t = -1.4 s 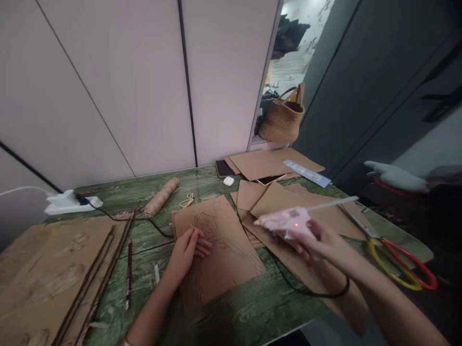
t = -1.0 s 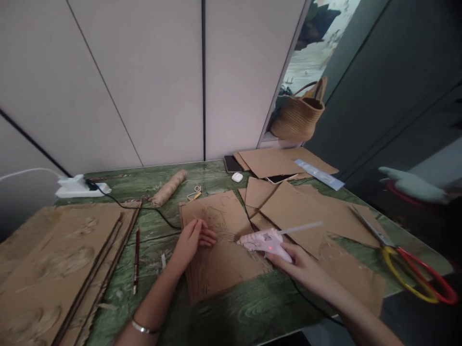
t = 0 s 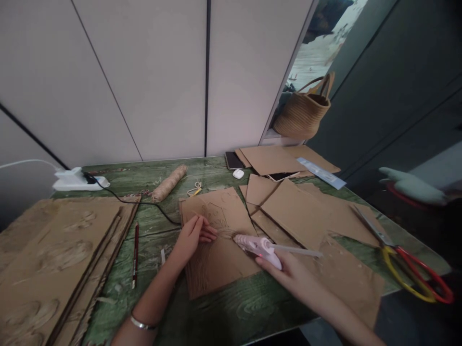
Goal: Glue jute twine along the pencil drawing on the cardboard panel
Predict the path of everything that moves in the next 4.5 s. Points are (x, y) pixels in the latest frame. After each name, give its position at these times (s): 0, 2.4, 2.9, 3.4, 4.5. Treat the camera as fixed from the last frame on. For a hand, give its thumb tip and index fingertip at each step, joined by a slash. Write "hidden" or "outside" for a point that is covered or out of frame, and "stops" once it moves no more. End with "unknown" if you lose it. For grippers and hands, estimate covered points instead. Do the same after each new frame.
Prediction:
pink hot glue gun: (260, 248) (308, 214) stops
jute twine strand: (219, 232) (219, 230) (220, 230) (220, 227) (243, 236)
left hand: (207, 215)/(206, 226) (210, 217)/(207, 226) (212, 218)/(207, 226) (222, 225)/(218, 230) (235, 236)/(237, 232)
right hand: (257, 257)/(251, 256) (326, 250)/(304, 241) unknown

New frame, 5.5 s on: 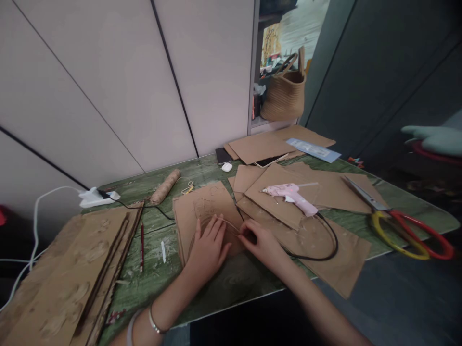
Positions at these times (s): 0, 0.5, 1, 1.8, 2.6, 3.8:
jute twine strand: (232, 226) (237, 234) (238, 234) (232, 234) (233, 233) (236, 240)
left hand: (230, 244)/(231, 222) (238, 261)/(237, 234) (239, 256)/(236, 231) (221, 245)/(223, 244) (151, 263)/(154, 261) (246, 272)/(246, 245)
right hand: (241, 235)/(241, 237) (245, 241)/(245, 245) (246, 240)/(244, 241) (245, 242)/(244, 246) (243, 243)/(244, 246) (250, 253)/(242, 255)

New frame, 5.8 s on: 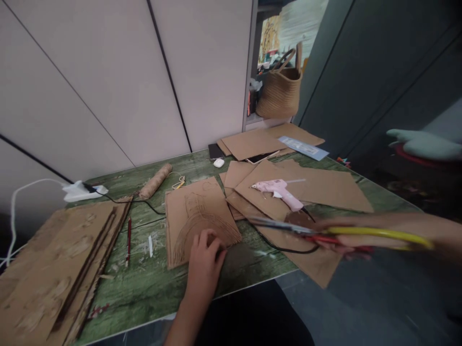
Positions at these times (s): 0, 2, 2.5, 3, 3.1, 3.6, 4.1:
pink hot glue gun: (279, 189) (279, 189) (279, 189) (275, 187) (275, 186) (210, 236) (205, 237)
large red and yellow scissors: (328, 234) hidden (329, 197) (332, 199) stops
jute twine strand: (225, 245) hidden hidden (152, 241) stops

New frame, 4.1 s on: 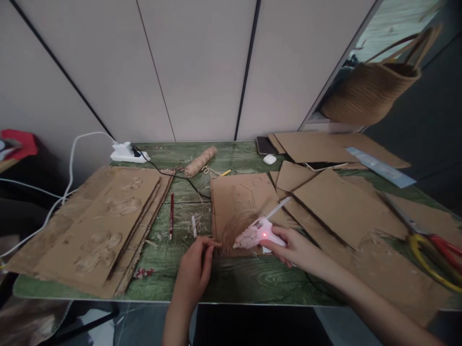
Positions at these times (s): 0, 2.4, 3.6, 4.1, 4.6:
pink hot glue gun: (260, 234) (265, 224) (277, 217) (280, 216) hidden
right hand: (258, 241)/(271, 247) (257, 231)/(267, 241) (270, 224)/(276, 230) (272, 223)/(287, 233) unknown

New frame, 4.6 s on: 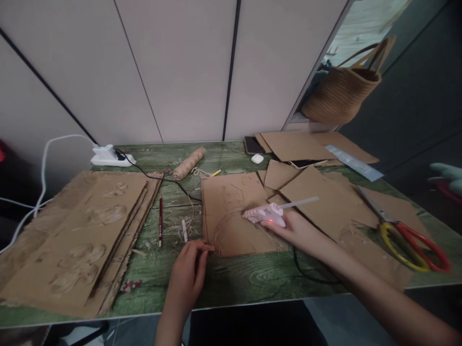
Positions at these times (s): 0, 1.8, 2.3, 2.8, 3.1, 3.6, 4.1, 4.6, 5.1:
pink hot glue gun: hidden (291, 233) (303, 242) (318, 249) (367, 206) (331, 197) (338, 202) stops
jute twine strand: (193, 219) (193, 219) (194, 219) (194, 218) (196, 223) (181, 222) (237, 238) (224, 238) (228, 248)
left hand: (204, 252)/(212, 250) (205, 253)/(212, 249) (206, 252)/(211, 249) (206, 252)/(211, 249) (201, 250)/(201, 251) (180, 233)/(173, 225) (233, 249)/(242, 253) (204, 255)/(212, 250) (214, 266)/(225, 256)

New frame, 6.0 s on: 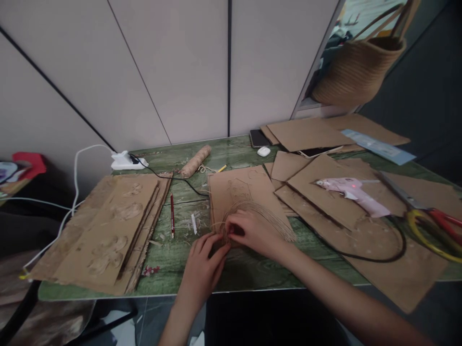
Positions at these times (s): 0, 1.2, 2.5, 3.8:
jute twine strand: (225, 234) (223, 226) (227, 219) (233, 215)
left hand: (222, 255)/(230, 245) (220, 254)/(230, 244) (228, 244)/(233, 229) (231, 232)/(233, 225)
right hand: (231, 234)/(230, 234) (231, 226)/(232, 228) (234, 216)/(233, 219) (237, 211)/(237, 214)

